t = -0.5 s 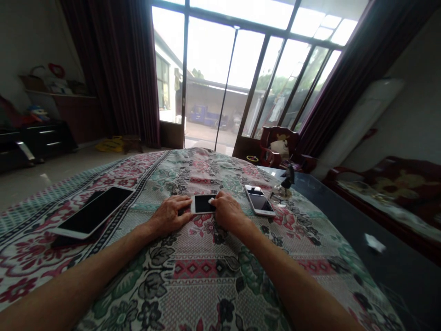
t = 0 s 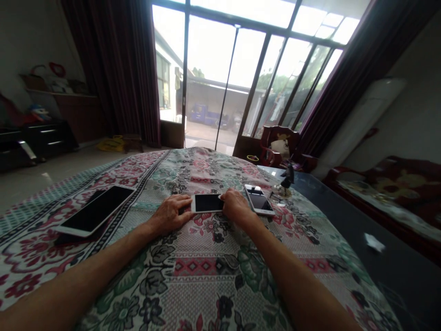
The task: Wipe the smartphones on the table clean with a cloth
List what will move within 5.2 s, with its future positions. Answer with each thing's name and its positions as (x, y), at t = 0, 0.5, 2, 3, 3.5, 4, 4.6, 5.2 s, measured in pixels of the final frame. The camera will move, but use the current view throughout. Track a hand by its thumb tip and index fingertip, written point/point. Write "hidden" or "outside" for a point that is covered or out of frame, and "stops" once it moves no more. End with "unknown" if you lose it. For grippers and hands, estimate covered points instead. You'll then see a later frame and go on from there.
white smartphone: (211, 203) (202, 203) (214, 202) (211, 204) (210, 205) (210, 204) (202, 199) (196, 206)
white cloth: (221, 197) (200, 193) (198, 204) (220, 194) (220, 195) (223, 195) (216, 191) (217, 203)
left hand: (193, 213)/(196, 202) (194, 212)/(197, 206) (192, 217)/(193, 202) (194, 214)/(195, 197) (201, 215)/(198, 194) (205, 216)/(204, 197) (205, 204)/(198, 195) (184, 217)/(192, 196)
right hand: (226, 202)/(221, 205) (202, 203)/(199, 199) (203, 218)/(197, 213) (227, 202)/(222, 199) (228, 202)/(221, 199) (231, 203)/(225, 198) (219, 200)/(213, 197) (222, 205)/(213, 202)

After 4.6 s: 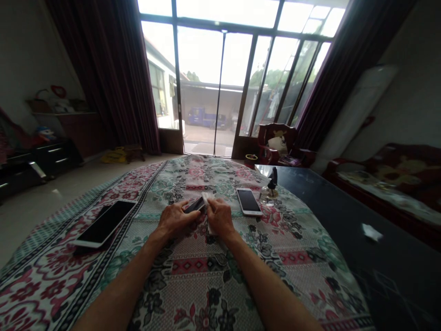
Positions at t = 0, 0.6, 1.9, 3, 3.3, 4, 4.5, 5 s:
white smartphone: (195, 206) (190, 213) (184, 205) (190, 217) (184, 216) (189, 217) (197, 215) (190, 210)
white cloth: (207, 198) (209, 208) (203, 210) (210, 200) (202, 203) (207, 197) stops
left hand: (197, 211)/(191, 203) (180, 223)/(186, 204) (186, 214)/(189, 198) (185, 225)/(196, 206) (166, 212)/(165, 205) (192, 213)/(187, 202) (198, 228)/(201, 201) (191, 221)/(195, 198)

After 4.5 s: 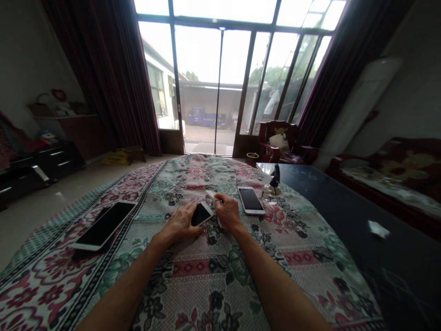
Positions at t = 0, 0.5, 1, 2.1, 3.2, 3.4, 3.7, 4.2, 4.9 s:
white smartphone: (198, 215) (191, 210) (186, 207) (182, 207) (180, 203) (182, 205) (186, 208) (184, 220) (194, 219)
white cloth: (212, 196) (208, 198) (203, 202) (205, 201) (200, 208) (202, 205) (207, 233) (207, 208) (211, 207)
left hand: (199, 228)/(201, 201) (192, 221)/(195, 198) (188, 219)/(190, 198) (183, 217)/(187, 198) (183, 212)/(183, 195) (186, 213)/(185, 196) (192, 217)/(190, 204) (183, 217)/(181, 211) (189, 238)/(196, 215)
right hand: (217, 201)/(212, 196) (212, 200)/(206, 195) (206, 205)/(198, 201) (209, 203)/(201, 196) (205, 210)/(193, 204) (205, 207)/(197, 200) (205, 208)/(197, 204) (210, 208)/(204, 209) (212, 208)/(208, 209)

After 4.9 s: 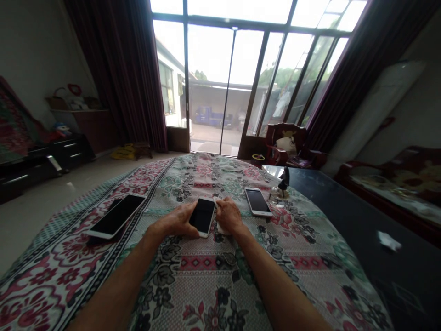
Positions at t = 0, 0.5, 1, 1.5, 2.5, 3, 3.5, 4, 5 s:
white cloth: (218, 206) (214, 209) (211, 217) (203, 198) (212, 258) (209, 259) stops
right hand: (219, 206)/(215, 207) (216, 218)/(214, 218) (215, 227)/(212, 231) (204, 202)/(200, 204) (208, 242)/(196, 245) (216, 227)/(209, 219) (214, 227)/(207, 220) (215, 206)/(205, 199) (218, 214)/(209, 212)

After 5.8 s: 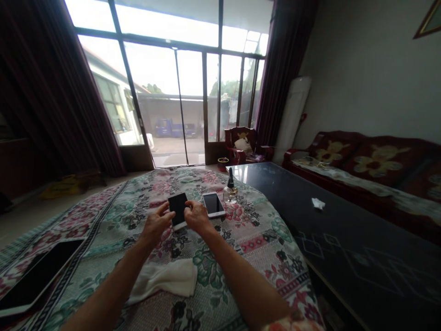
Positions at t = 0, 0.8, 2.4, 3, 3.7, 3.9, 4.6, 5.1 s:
white smartphone: (178, 211) (210, 200) stops
white smartphone: (40, 275) (40, 275) (40, 275) (52, 262) (94, 248) (138, 237) (162, 230) (161, 232)
left hand: (178, 212)/(173, 202) (212, 200)/(208, 194) (151, 225)/(155, 214) (51, 280)/(27, 265) (81, 272)/(77, 250) (129, 257)/(127, 238) (156, 239)/(156, 226) (144, 242)/(153, 231)
right hand: (188, 209)/(185, 203) (218, 199)/(215, 197) (195, 209)/(196, 216) (96, 248)/(82, 243) (111, 234)/(109, 229) (154, 224)/(152, 217) (174, 222)/(168, 212) (176, 223)/(168, 219)

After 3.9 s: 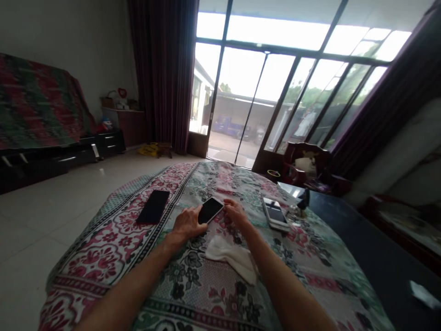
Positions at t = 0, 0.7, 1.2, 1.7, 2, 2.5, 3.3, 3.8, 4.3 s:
white smartphone: (209, 211) (227, 215) (226, 216) (226, 216) (226, 216) (226, 214) (227, 219) (227, 213) (226, 218)
white cloth: (232, 257) (232, 257) (232, 257) (212, 254) (209, 254) (224, 217) (225, 203) (224, 221) (220, 200)
left hand: (204, 223)/(203, 207) (224, 220)/(223, 209) (215, 218)/(221, 212) (214, 214)/(219, 211) (213, 215)/(218, 211) (216, 219)/(218, 218) (216, 223)/(219, 220) stops
right hand: (224, 207)/(220, 200) (240, 214)/(235, 203) (242, 216)/(234, 209) (215, 265)/(210, 259) (219, 259)/(210, 260) (231, 223)/(226, 222) (232, 208)/(223, 206) (232, 234)/(219, 228) (228, 206)/(218, 203)

